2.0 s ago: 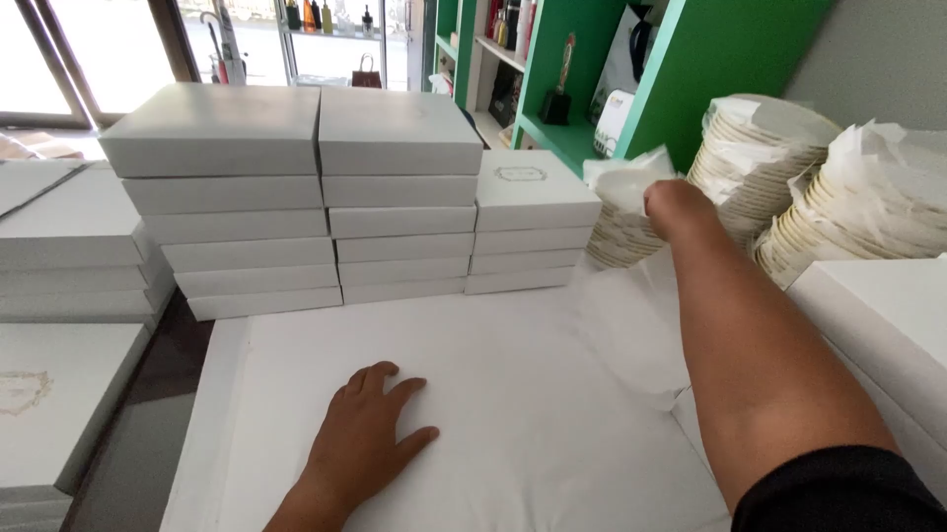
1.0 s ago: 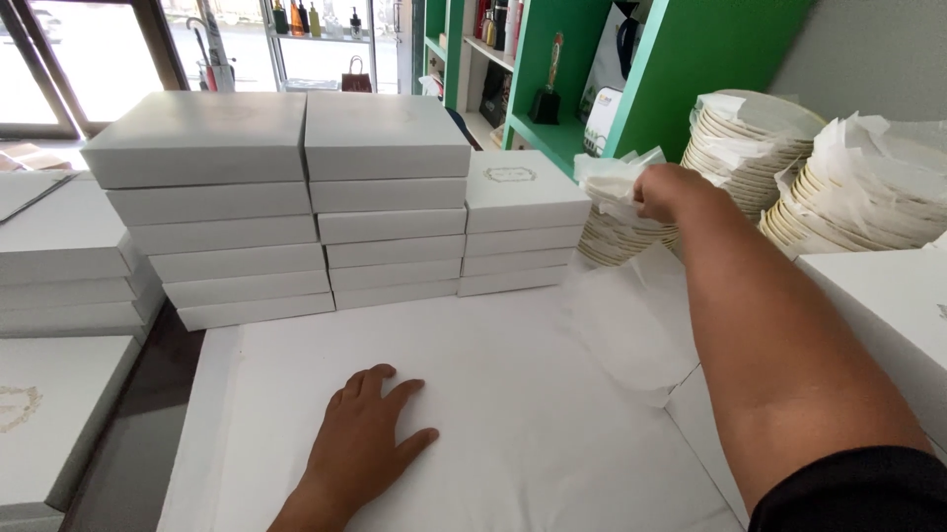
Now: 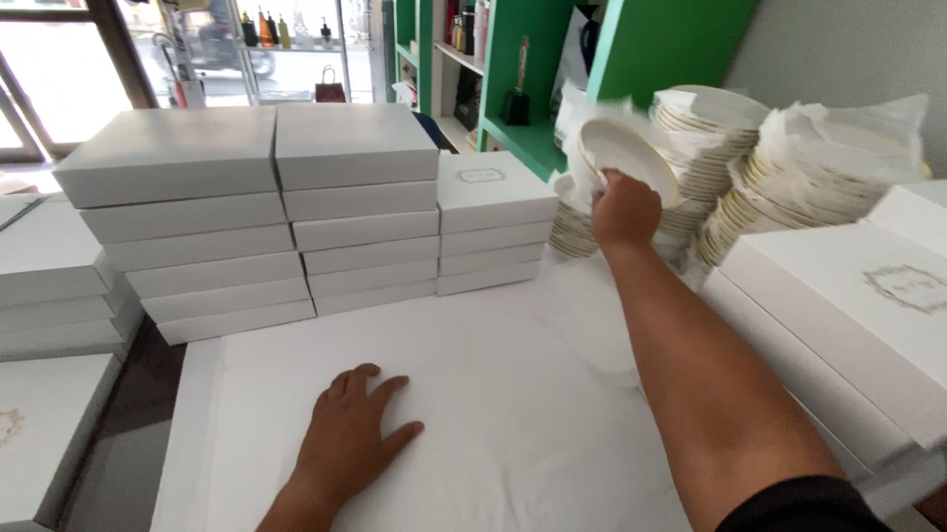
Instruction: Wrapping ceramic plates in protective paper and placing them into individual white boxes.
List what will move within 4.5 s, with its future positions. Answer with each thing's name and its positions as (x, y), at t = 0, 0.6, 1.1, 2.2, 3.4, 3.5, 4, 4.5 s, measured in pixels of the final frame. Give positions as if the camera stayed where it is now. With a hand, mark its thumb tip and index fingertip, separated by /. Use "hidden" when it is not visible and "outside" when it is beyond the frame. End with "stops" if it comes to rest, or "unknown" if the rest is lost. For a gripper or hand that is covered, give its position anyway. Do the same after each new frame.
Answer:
white gold-rimmed plate: (629, 160) (601, 179) (610, 270) (435, 482) (435, 482) (434, 478) (475, 362) (500, 314)
white gold-rimmed plate: (624, 167) (597, 187) (602, 282) (437, 502) (447, 499) stops
white protective paper sheet: hidden hidden hidden (424, 501) hidden hidden (469, 484) (469, 484)
loose white tissue sheet: (592, 133) (710, 106) (632, 291) stops
left hand: (415, 426)/(402, 379) (415, 424)/(402, 377) (416, 422)/(403, 376) (364, 441)/(415, 392) (386, 403)/(387, 397) (391, 399)/(392, 391) (386, 382)/(402, 391) (431, 451)/(416, 383)
right hand: (598, 191)/(607, 171) (610, 220)/(635, 241) (643, 268)/(644, 263) (464, 424)/(464, 410) (451, 404)/(458, 386) (456, 392)/(466, 391) (524, 324)/(513, 317) (559, 319)/(551, 317)

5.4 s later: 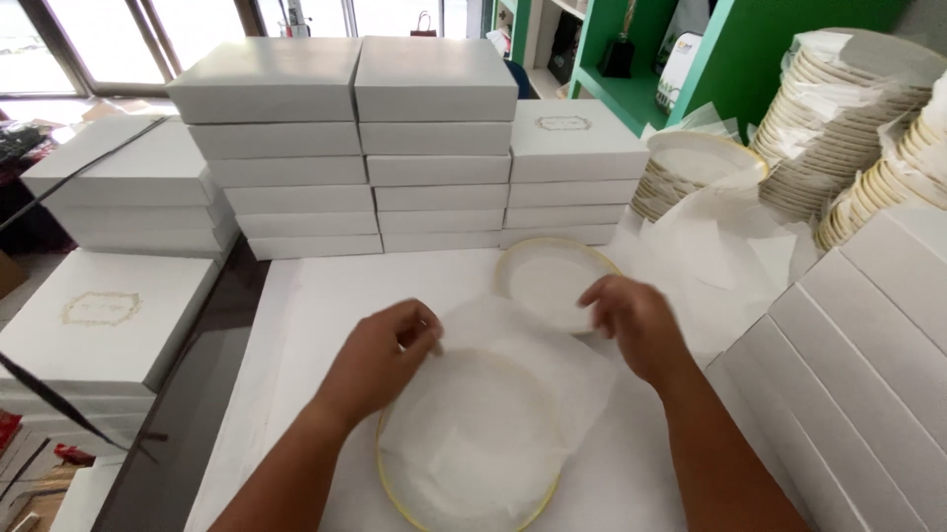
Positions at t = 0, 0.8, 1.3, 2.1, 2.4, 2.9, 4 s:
white gold-rimmed plate: (556, 284) (556, 284) (560, 284) (513, 370) (469, 425) (463, 440) (466, 439)
white protective paper sheet: (496, 402) (469, 433) (462, 442) (444, 462) (439, 485) (438, 473) (476, 454)
left hand: (433, 338)/(441, 336) (381, 405)/(393, 380) (400, 391)/(390, 393) (395, 393)/(377, 397) (372, 388)/(374, 400) (377, 391)/(373, 405) (401, 381)/(402, 396)
right hand: (608, 279)/(582, 310) (577, 334)/(576, 348) (574, 343)/(564, 328) (563, 474)/(537, 453) (516, 504)/(496, 498) (503, 508)/(484, 507) (533, 373)/(517, 390)

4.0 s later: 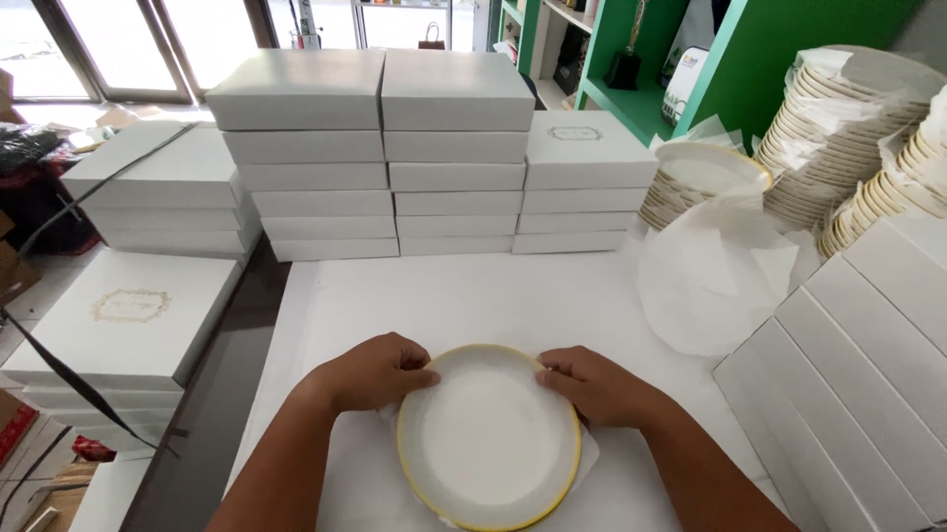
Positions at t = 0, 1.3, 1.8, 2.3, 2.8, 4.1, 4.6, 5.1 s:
white box with gold emblem: (132, 313) (132, 313) (140, 323) (140, 311) (250, 205) (478, 289) (476, 304) (473, 303)
left hand: (424, 380)/(424, 394) (158, 324)/(157, 308) (148, 399)/(137, 340) (64, 370)/(1, 342) (161, 255)/(116, 207) (448, 323)/(411, 267) (471, 353)/(450, 296) (478, 352)/(451, 296)
right hand: (550, 374)/(533, 391) (563, 317)/(562, 365) (562, 328)/(583, 373) (562, 325)/(558, 361) (572, 307)/(564, 311) (511, 322)/(528, 254) (503, 335)/(505, 298) (501, 335)/(499, 306)

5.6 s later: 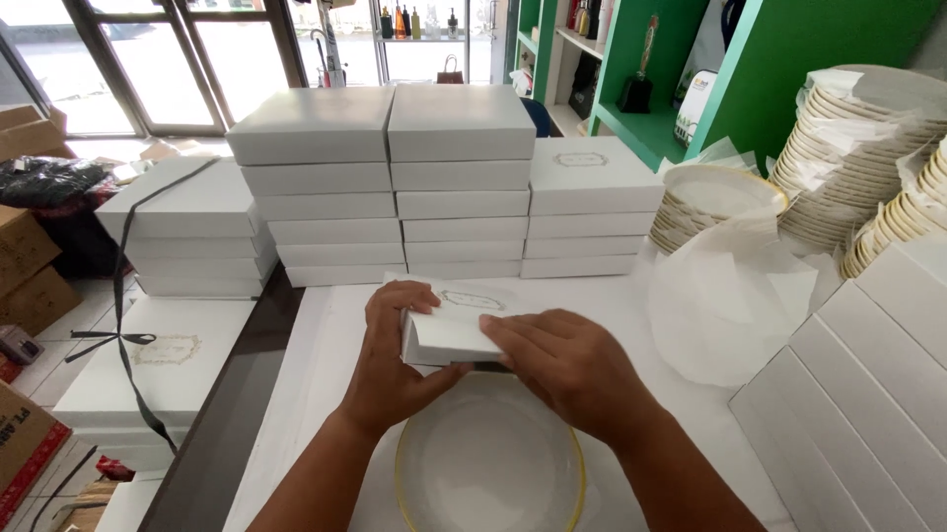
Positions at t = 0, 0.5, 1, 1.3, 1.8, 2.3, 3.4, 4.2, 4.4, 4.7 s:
white gold-rimmed plate: (488, 463) (488, 463) (488, 463) (488, 463) (488, 463) (488, 463) (488, 463) (486, 467) (547, 457) (566, 446)
white gold-rimmed plate: hidden hidden hidden hidden hidden hidden hidden (490, 474) (550, 464) (569, 453)
white box with gold emblem: (473, 318) (481, 317) (483, 320) (478, 330) (462, 307) (459, 299) (497, 310) (512, 307) (511, 312) (501, 322)
left hand: (467, 362)/(430, 312) (456, 335)/(445, 321) (431, 335)/(422, 322) (396, 316)/(407, 332) (374, 295)/(387, 319) (367, 296)/(388, 314) (394, 327)/(412, 319) (443, 361)/(466, 317) (443, 365)/(470, 330) (443, 377)/(456, 374)
right hand: (502, 351)/(485, 325) (489, 368)/(497, 318) (556, 298)/(553, 302) (541, 293)/(534, 297) (570, 279)/(575, 260) (536, 306)/(544, 261) (600, 282)/(567, 297) (578, 474)/(565, 468) (626, 432)/(605, 432) (618, 467)/(670, 481)

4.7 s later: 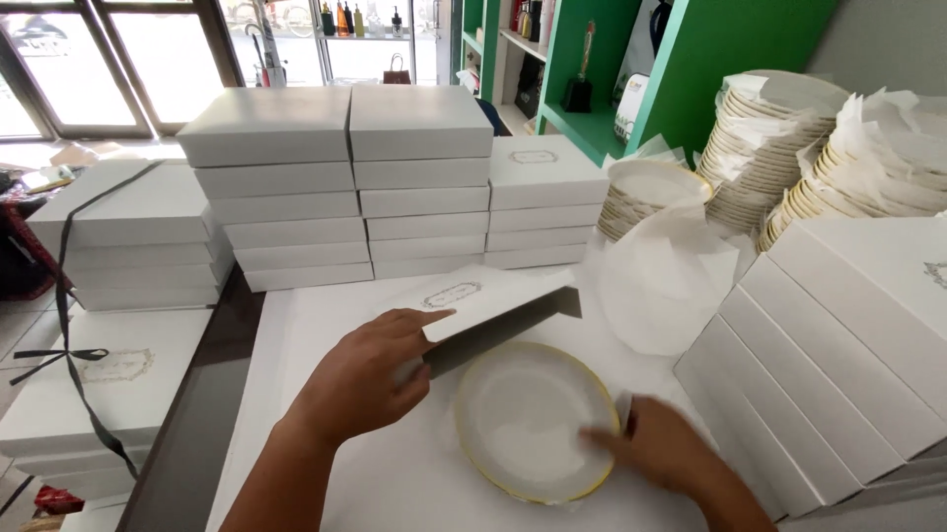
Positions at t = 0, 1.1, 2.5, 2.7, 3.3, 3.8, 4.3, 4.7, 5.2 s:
white gold-rimmed plate: (536, 420) (576, 389) hidden hidden (465, 277) (458, 296) (470, 299) hidden hidden
white gold-rimmed plate: (537, 429) (572, 398) hidden hidden hidden (457, 309) (469, 311) hidden hidden
white box with gold emblem: (471, 310) (492, 315) (502, 316) (485, 295) (465, 323) (464, 330) (467, 330) (472, 335) (475, 340)
left hand: (419, 366)/(431, 363) (490, 437)/(499, 399) (466, 361)/(471, 341) (438, 343)/(406, 311) (435, 338)/(410, 312) (413, 346)/(380, 296) (388, 337)/(379, 311) (380, 319)/(387, 293) (386, 333)/(393, 312)
right hand: (581, 436)/(627, 443) (635, 411)/(620, 411) (601, 353)/(577, 338) (657, 294)/(626, 304) (477, 330)/(509, 315) (509, 333)/(542, 272) (532, 313)/(588, 240) (561, 308)/(564, 287) (574, 315)/(564, 298)

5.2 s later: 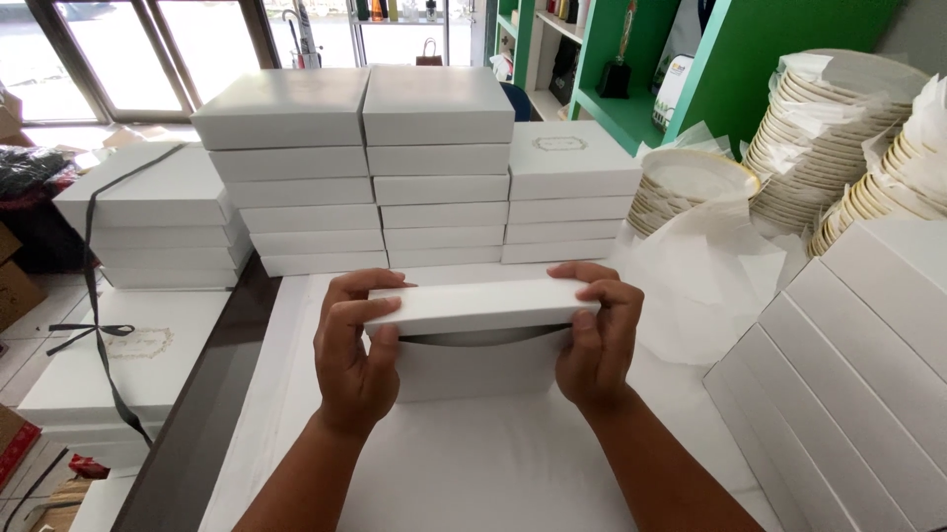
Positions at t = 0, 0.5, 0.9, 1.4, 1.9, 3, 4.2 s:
white box with gold emblem: (479, 337) (477, 334) (474, 329) (472, 327) (463, 329) (506, 357) (593, 127)
left hand: (384, 325)/(394, 303) (414, 342)/(396, 310) (419, 334)/(379, 301) (368, 299)/(389, 288) (407, 318)/(400, 297) (454, 384)/(445, 320) (448, 377)/(439, 318)
right hand: (591, 315)/(581, 296) (582, 330)/(576, 295) (563, 327)/(560, 284) (556, 311)/(553, 273) (517, 307)/(518, 285) (675, 381)/(587, 396) (636, 120)/(668, 143)

